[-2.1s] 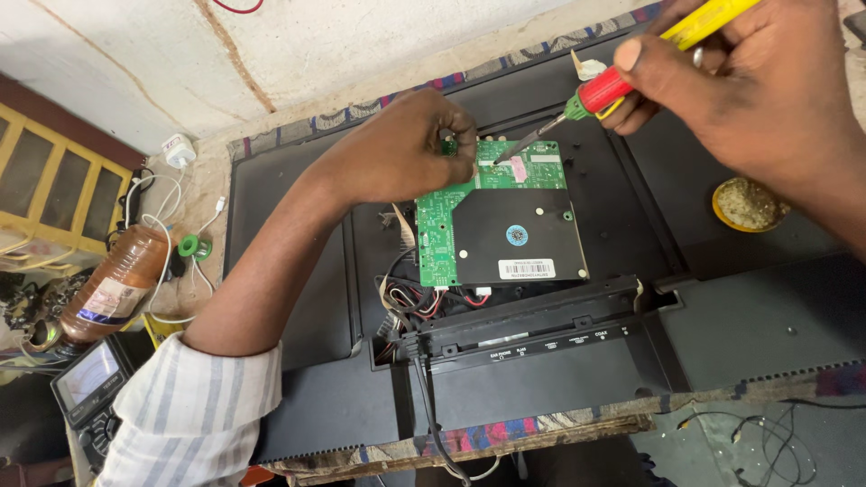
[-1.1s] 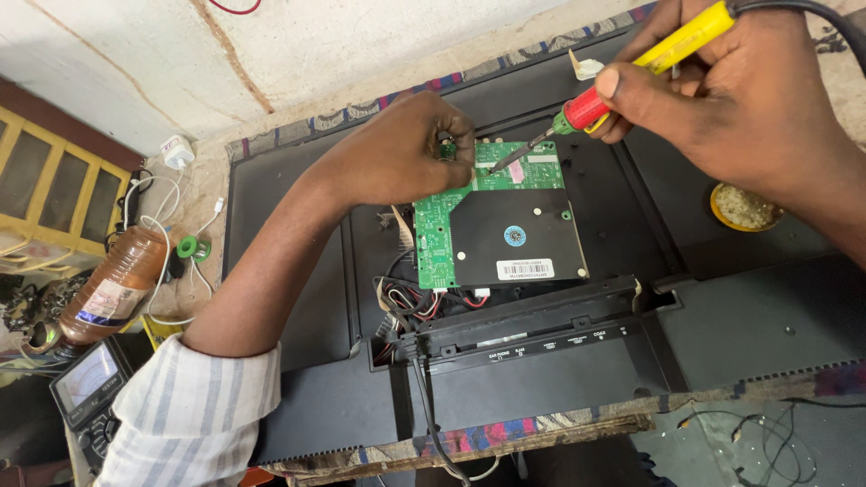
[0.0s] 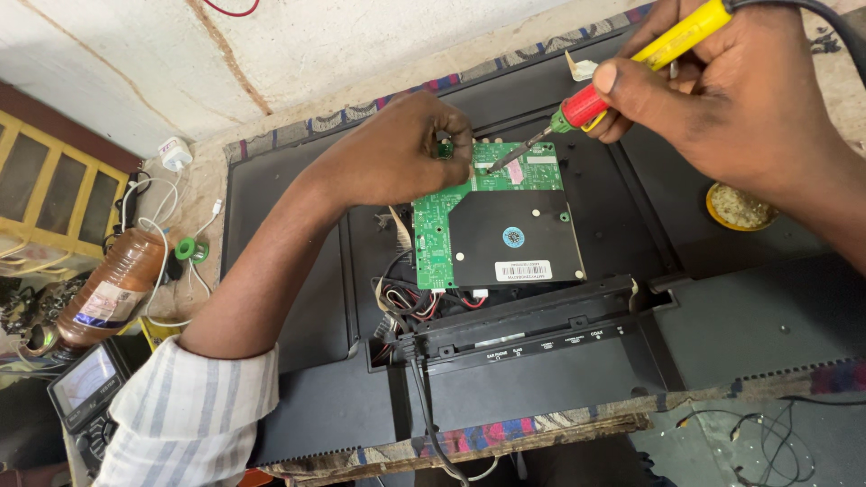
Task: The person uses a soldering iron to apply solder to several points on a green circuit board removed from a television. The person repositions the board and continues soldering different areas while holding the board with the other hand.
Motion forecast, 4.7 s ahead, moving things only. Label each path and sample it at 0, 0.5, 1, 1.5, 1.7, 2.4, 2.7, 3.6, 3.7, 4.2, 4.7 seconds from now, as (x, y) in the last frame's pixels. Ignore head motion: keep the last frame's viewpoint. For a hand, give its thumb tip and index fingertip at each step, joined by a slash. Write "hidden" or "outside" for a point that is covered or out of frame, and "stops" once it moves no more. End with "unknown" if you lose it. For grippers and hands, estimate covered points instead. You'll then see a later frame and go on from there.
yellow and red soldering iron: (608, 92) (605, 101) (610, 108) (612, 112) (616, 107) (608, 110) (606, 111) (617, 122) (607, 124) hidden hidden
green circuit board: (494, 216) (496, 217) (491, 231) (486, 236) (485, 235) (466, 266) (463, 276) (460, 280) stops
left hand: (460, 171)/(450, 175) (463, 171)/(452, 174) (457, 181)/(446, 183) (454, 193)/(443, 191) (450, 192)/(438, 190) (426, 205)/(409, 207) (421, 212)/(407, 213) (419, 185)/(405, 187) (417, 184)/(403, 186) (347, 116)/(338, 121) (293, 219)/(280, 206)
right hand: (607, 77)/(637, 64) (605, 80)/(625, 72) (609, 87)/(630, 73) (610, 95)/(637, 85) (614, 88)/(640, 80) (596, 76)/(603, 72) (589, 74)/(595, 96) (625, 76)/(619, 74) (618, 81)/(617, 74) outside unknown

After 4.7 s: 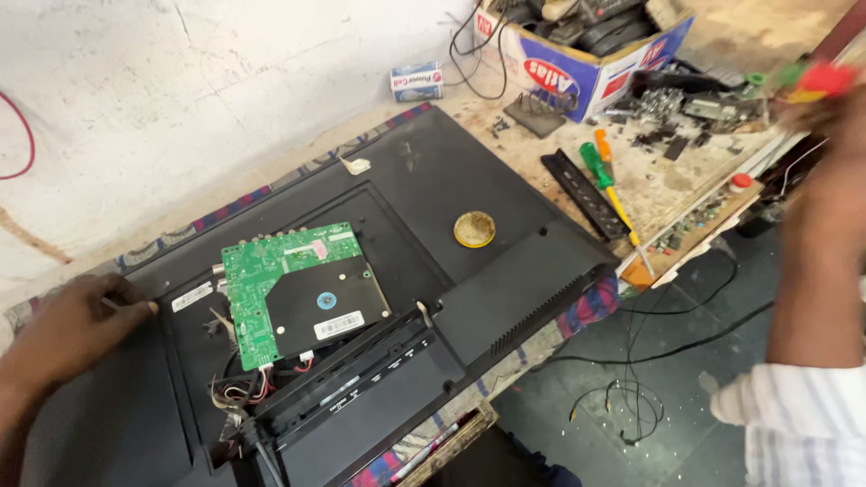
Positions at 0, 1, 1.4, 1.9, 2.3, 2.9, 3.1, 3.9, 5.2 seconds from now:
yellow and red soldering iron: (839, 80) (599, 134) (599, 134) hidden hidden hidden hidden hidden hidden
green circuit board: (300, 291) (292, 282) (238, 302) (317, 306) (306, 311) (301, 311) (301, 312) (303, 312) (320, 310)
left hand: (160, 308)/(143, 305) (226, 262)/(214, 234) (197, 298)/(161, 251) (347, 365)/(338, 342) (395, 395)/(390, 347) (393, 391)/(388, 350) (393, 395)/(390, 352) (394, 396)/(390, 363) (373, 353)/(309, 317)
right hand: (817, 68)/(810, 80) (587, 106)/(572, 112) (500, 188)/(479, 179) (385, 260)/(363, 244) (390, 295)/(364, 248) (384, 297)/(358, 249) (385, 296)/(360, 250) (388, 299)/(363, 251) (393, 286)/(366, 248)

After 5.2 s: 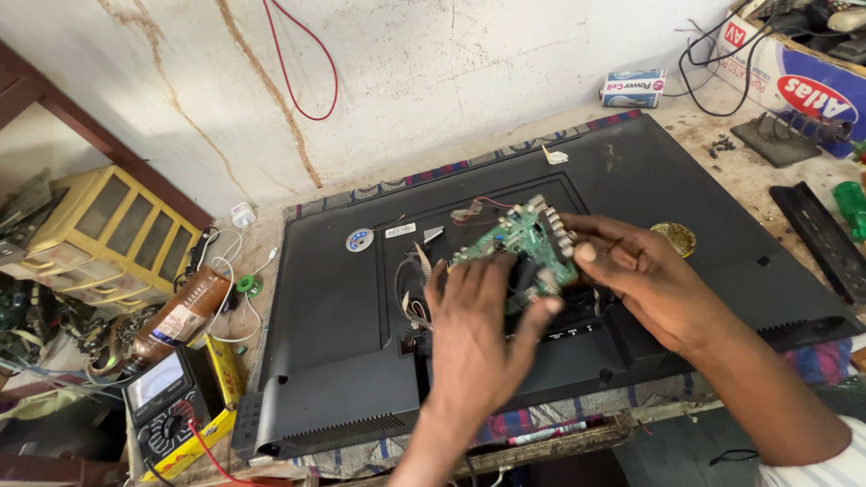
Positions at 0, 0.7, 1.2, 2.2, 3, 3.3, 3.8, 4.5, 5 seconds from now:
green circuit board: (514, 257) (454, 254) (452, 253) (453, 251) (454, 254) (459, 251) (464, 245) (468, 244) (455, 247)
small blue and white spool of desoldering wick: (359, 239) (359, 239) (359, 239) (359, 239) (299, 241) (350, 262) (437, 298) (439, 301) (428, 304)
left hand: (558, 298)/(510, 257) (374, 228)/(409, 225) (376, 232)/(415, 245) (341, 226)/(333, 213) (313, 209)/(313, 216) (451, 274)/(443, 271) (468, 276)/(452, 279) (468, 272)/(459, 283) (460, 277)/(451, 271)
right hand: (580, 257)/(560, 222) (478, 296)/(468, 244) (502, 294)/(484, 266) (511, 310)/(477, 281) (515, 316)/(469, 277) (515, 318)/(474, 275) (516, 322)/(482, 271) (517, 317)/(487, 266) outside

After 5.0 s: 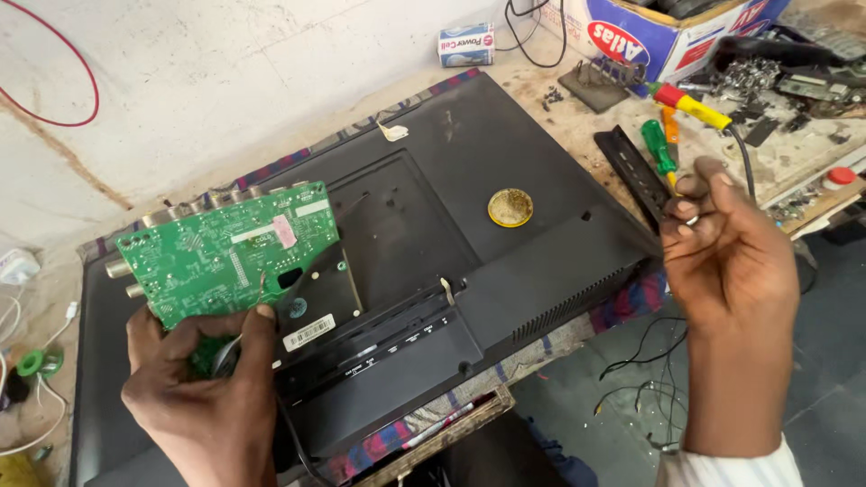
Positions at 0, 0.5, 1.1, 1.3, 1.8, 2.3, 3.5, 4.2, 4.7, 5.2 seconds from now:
yellow and red soldering iron: (681, 101) (735, 94) (565, 190) (552, 201) (415, 246) (403, 252) (399, 263) (387, 269) (383, 263) (379, 230)
small blue and white spool of desoldering wick: (226, 356) (230, 356) (233, 350) (233, 348) (233, 345) stops
left hand: (259, 314)/(245, 308) (264, 315)/(249, 321) (256, 313)/(250, 325) (256, 311)/(249, 324) (254, 311)/(251, 324) (256, 310)/(256, 322) (262, 306)/(258, 313) stops
right hand: (724, 175)/(708, 171) (777, 99)/(771, 94) (567, 197)/(568, 182) (540, 217)/(544, 188) (433, 258)/(436, 215) (420, 260)/(422, 229) (410, 272)/(407, 248) (403, 287)/(401, 259) (405, 280)/(403, 242) (401, 238)/(414, 190)

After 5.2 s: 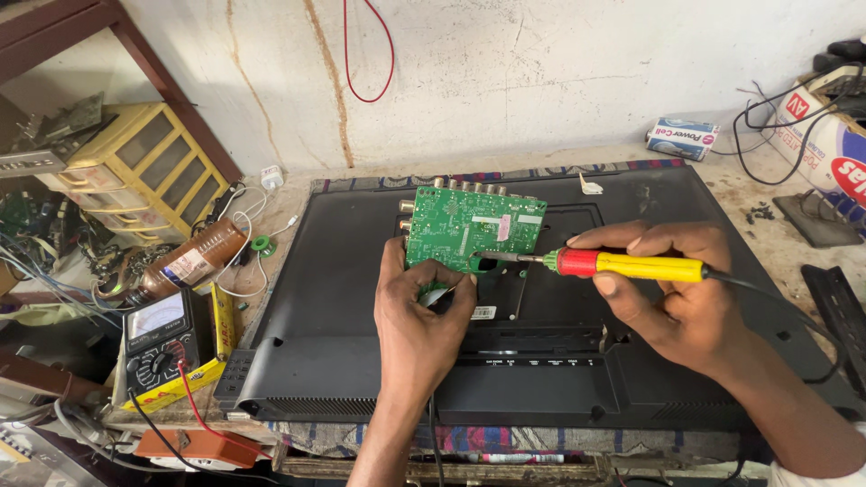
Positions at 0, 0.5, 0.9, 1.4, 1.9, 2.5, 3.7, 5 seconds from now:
yellow and red soldering iron: (597, 264) (595, 276) (589, 295) (588, 298) (587, 300) (587, 301) stops
right hand: (608, 278)/(645, 245) (604, 295)/(644, 264) (603, 318)/(629, 288) (594, 319)/(617, 290) (595, 325)/(617, 296) (598, 328)/(620, 298) (596, 328)/(621, 302) (592, 339)/(618, 305)

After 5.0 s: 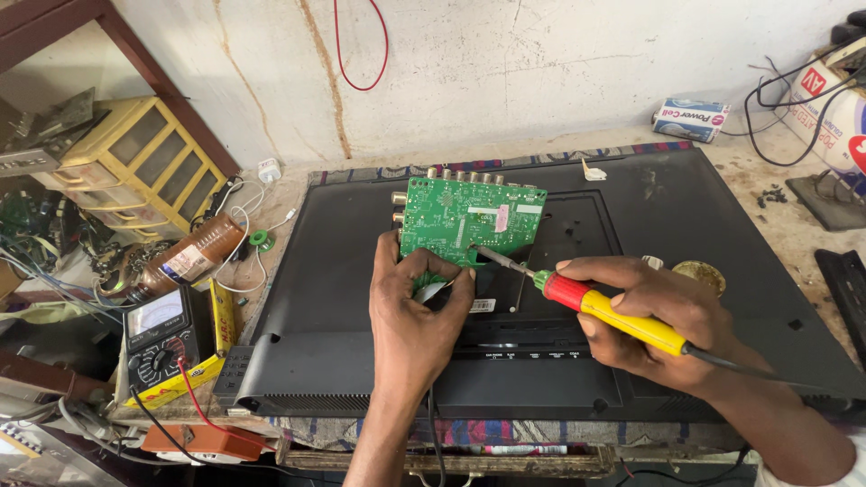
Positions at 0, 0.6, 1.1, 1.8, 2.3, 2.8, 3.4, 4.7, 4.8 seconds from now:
yellow and red soldering iron: (583, 299) (586, 297) (588, 295) (586, 293) (587, 291) (587, 293) (589, 292) (603, 296) (602, 296)
right hand: (594, 334)/(620, 298) (592, 318)/(628, 289) (595, 312)/(633, 289) (596, 321)/(623, 293) (598, 318)/(624, 284) (599, 325)/(625, 290) (600, 323)/(625, 289) (604, 313)/(648, 294) (604, 309)/(649, 294)

